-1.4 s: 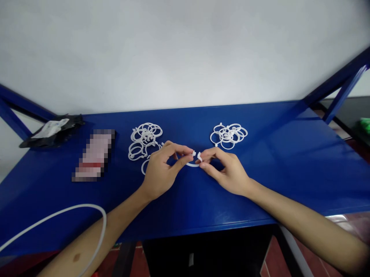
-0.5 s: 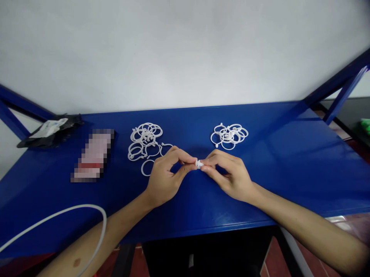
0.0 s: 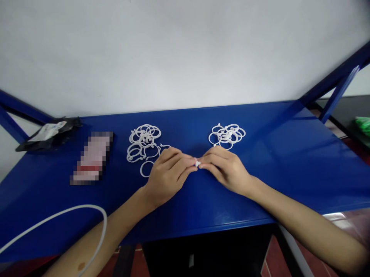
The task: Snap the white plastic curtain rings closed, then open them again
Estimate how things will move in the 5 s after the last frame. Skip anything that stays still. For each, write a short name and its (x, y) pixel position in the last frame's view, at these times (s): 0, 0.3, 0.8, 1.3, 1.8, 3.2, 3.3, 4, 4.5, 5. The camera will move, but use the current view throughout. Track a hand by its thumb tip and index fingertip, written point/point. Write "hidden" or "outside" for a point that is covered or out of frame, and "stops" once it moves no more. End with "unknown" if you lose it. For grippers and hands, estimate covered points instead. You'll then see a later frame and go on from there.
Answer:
white plastic curtain ring: (197, 163) (226, 136) hidden hidden hidden hidden hidden hidden hidden hidden
white plastic curtain ring: (165, 149) (168, 151) (179, 152) (194, 166) (190, 164) (197, 168) (198, 170) (237, 127) (237, 130) hidden
white plastic curtain ring: (151, 151) (151, 151) (151, 151) (151, 151) (151, 151) (151, 151) (151, 151) (165, 152) (174, 153) (193, 157)
left hand: (194, 164)/(197, 164) (177, 154)/(170, 149) (180, 153)/(185, 146) (190, 162)/(194, 158) (191, 157)/(191, 157) (195, 163)/(194, 168) (194, 164)/(193, 171) (166, 147)/(159, 141) (174, 151)/(181, 145) (188, 159)/(187, 155)
right hand: (202, 166)/(198, 165) (223, 140)/(224, 140) (220, 143)/(223, 143) (201, 165)/(200, 161) (200, 175)/(199, 161) (201, 166)/(200, 166) (201, 168)/(201, 169) (235, 123)/(232, 125) (233, 123)/(231, 123) (201, 161)/(198, 158)

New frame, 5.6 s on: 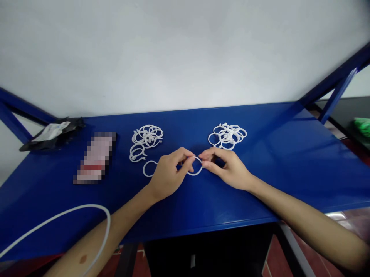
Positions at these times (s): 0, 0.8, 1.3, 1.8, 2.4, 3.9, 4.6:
white plastic curtain ring: (194, 165) (199, 162) (200, 166) (203, 156) (219, 133) (211, 136) (211, 136)
white plastic curtain ring: hidden hidden hidden hidden hidden (193, 158) (201, 172)
left hand: (193, 158)/(194, 160) (195, 160)/(197, 160) (196, 164)/(197, 171) (188, 154)/(189, 150) (164, 143)/(164, 140) (192, 154)/(193, 150) (197, 170)/(202, 174)
right hand: (201, 164)/(199, 158) (202, 162)/(199, 161) (203, 167)/(205, 171) (205, 161)/(206, 161) (218, 136)/(216, 134) (200, 164)/(196, 158) (205, 172)/(202, 177)

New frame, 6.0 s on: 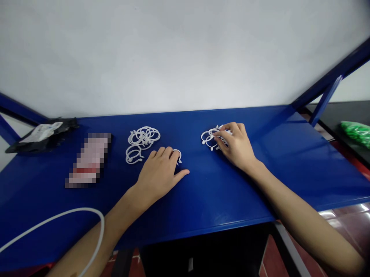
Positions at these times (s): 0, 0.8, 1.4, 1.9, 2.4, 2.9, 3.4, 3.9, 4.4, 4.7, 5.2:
white plastic curtain ring: (175, 156) (176, 158) (189, 161) (195, 166) (196, 161) (214, 139) hidden hidden hidden hidden hidden
white plastic curtain ring: hidden hidden hidden hidden hidden hidden hidden (180, 169) (183, 171) (187, 170) (195, 158)
left hand: (186, 168)/(178, 158) (175, 164)/(176, 166) (187, 164)/(190, 166) (191, 163)/(194, 167) (191, 161)/(195, 159) (155, 143)/(154, 141) (159, 141)/(158, 143) (187, 156)/(188, 155) (187, 156)/(189, 155) (187, 154)/(188, 153) (176, 147)/(178, 149)
right hand: (216, 138)/(214, 135) (216, 138)/(216, 133) (207, 154)/(204, 148) (200, 167)/(197, 169) (201, 163)/(199, 163) (214, 145)/(209, 141) (214, 146)/(211, 141) (197, 169)/(192, 157) (193, 173)/(195, 167) (189, 173)/(192, 170) (201, 160)/(198, 156)

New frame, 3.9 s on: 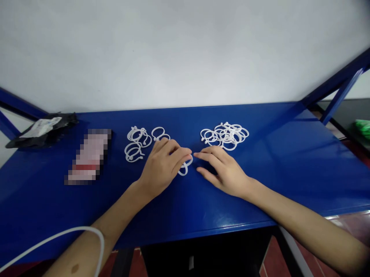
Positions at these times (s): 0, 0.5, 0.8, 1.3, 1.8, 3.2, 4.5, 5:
white plastic curtain ring: (182, 168) (185, 171) (189, 170) (197, 158) (201, 153) (221, 131) (210, 125) (210, 125)
white plastic curtain ring: (186, 160) (190, 160) (190, 159) (182, 154) (170, 157) (170, 156) (195, 158) (197, 160)
left hand: (189, 155)/(190, 154) (190, 155)/(192, 154) (189, 153)/(190, 152) (178, 145)/(180, 146) (189, 154)/(189, 151) (179, 154)/(171, 148) (197, 169)/(199, 169) (200, 172)/(201, 174)
right hand: (200, 169)/(195, 156) (196, 173)/(198, 167) (191, 173)/(194, 169) (204, 160)/(201, 155) (206, 155)/(206, 148) (220, 140)/(215, 137) (210, 148)/(204, 143) (201, 160)/(199, 163)

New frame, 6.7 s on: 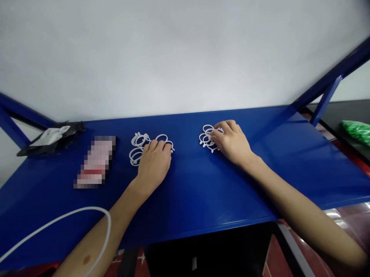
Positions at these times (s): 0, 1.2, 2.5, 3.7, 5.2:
white plastic curtain ring: (167, 146) (194, 160) (198, 164) hidden hidden
white plastic curtain ring: (161, 140) hidden (197, 155) (195, 153) (225, 133)
left hand: (171, 151)/(173, 147) (191, 161)/(194, 162) (193, 166)/(202, 160) (190, 159)/(192, 160) (168, 143)/(168, 134)
right hand: (212, 136)/(210, 135) (201, 162)/(195, 158) (201, 168)/(201, 169) (204, 160)/(200, 155) (222, 132)/(221, 132)

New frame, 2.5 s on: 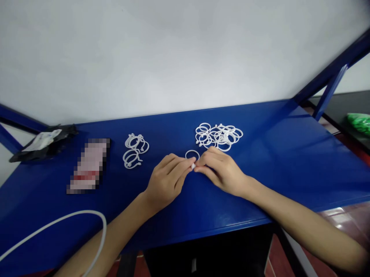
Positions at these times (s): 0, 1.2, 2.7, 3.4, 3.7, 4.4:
white plastic curtain ring: (192, 156) (190, 153) (222, 131) (224, 131) hidden hidden
white plastic curtain ring: hidden hidden hidden hidden (156, 143) (190, 157)
left hand: (189, 167)/(198, 161) (185, 160)/(188, 160) (163, 144)/(162, 135) (156, 148)/(158, 143) (160, 146)/(162, 140) (186, 159)/(184, 146)
right hand: (196, 170)/(196, 171) (200, 160)/(195, 155) (219, 131)/(218, 131) (222, 128)/(215, 126) (222, 129)/(215, 126) (197, 159)/(197, 155)

